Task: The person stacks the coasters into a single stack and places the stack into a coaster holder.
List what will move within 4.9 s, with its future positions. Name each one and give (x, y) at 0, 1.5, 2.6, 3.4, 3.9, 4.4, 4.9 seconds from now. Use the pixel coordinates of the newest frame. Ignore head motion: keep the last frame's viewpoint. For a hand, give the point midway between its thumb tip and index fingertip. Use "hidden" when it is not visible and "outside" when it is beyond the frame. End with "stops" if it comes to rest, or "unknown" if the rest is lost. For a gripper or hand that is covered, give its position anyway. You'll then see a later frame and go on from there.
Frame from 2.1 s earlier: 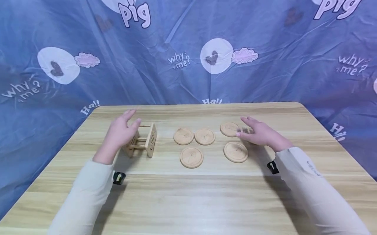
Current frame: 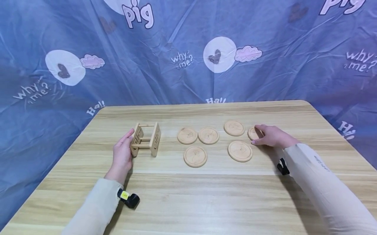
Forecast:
round wooden coaster: (258, 134) (257, 136) (244, 146) (241, 149) stops
right hand: (258, 134) (257, 135) (245, 149) (242, 152) (241, 152) (242, 151) (241, 136)

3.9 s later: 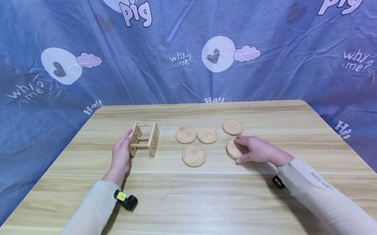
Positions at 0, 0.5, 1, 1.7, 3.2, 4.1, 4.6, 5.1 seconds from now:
round wooden coaster: (233, 127) (233, 127) (233, 127) (233, 127) (233, 127) (238, 125) (238, 129) (240, 139)
right hand: (240, 152) (241, 151) (240, 135) (238, 126) (238, 132) (244, 130) (241, 129) (243, 140)

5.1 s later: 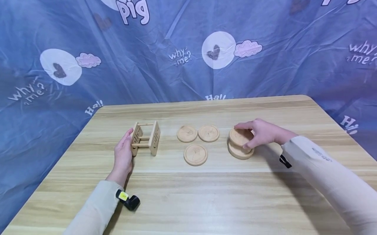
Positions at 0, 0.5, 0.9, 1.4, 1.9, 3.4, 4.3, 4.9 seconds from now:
round wooden coaster: (242, 137) (242, 143) (241, 145) (241, 145) hidden (242, 143) stops
round wooden coaster: (196, 155) (196, 155) (196, 155) (196, 155) (196, 155) (195, 154) (197, 154) (206, 138)
right hand: (244, 138) (245, 145) (244, 147) (242, 145) (218, 139) (195, 154) (197, 155) (208, 138)

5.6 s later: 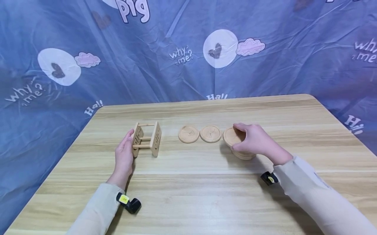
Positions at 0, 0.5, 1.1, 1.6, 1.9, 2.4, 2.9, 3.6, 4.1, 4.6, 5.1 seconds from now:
round wooden coaster: (236, 138) (245, 143) stops
right hand: (238, 135) (247, 141) (247, 143) (239, 138) (230, 133) (219, 127) (210, 125) (207, 131) (207, 133) (208, 134) (208, 142)

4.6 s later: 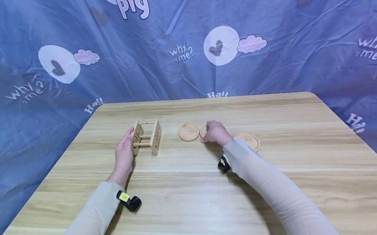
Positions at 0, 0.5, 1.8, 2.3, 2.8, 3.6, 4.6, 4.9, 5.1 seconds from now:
round wooden coaster: (210, 133) (209, 134) (222, 133) (234, 135) (244, 138) (247, 140) stops
right hand: (209, 133) (208, 140) (221, 131) (232, 133) (242, 137) (244, 144) (222, 131) (213, 130) (208, 130)

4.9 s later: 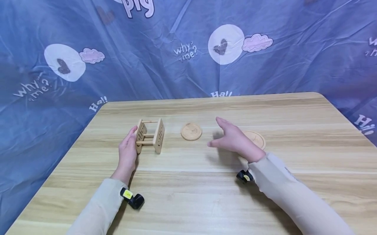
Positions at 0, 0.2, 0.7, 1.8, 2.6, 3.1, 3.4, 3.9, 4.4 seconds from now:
round wooden coaster: (191, 131) (191, 131) (191, 131) (191, 131) (190, 132) (191, 133) (192, 132) (194, 133) (199, 133)
right hand: (217, 130) (211, 129) (199, 127) (190, 127) (191, 132) (193, 133) (194, 133) (196, 133) (202, 133)

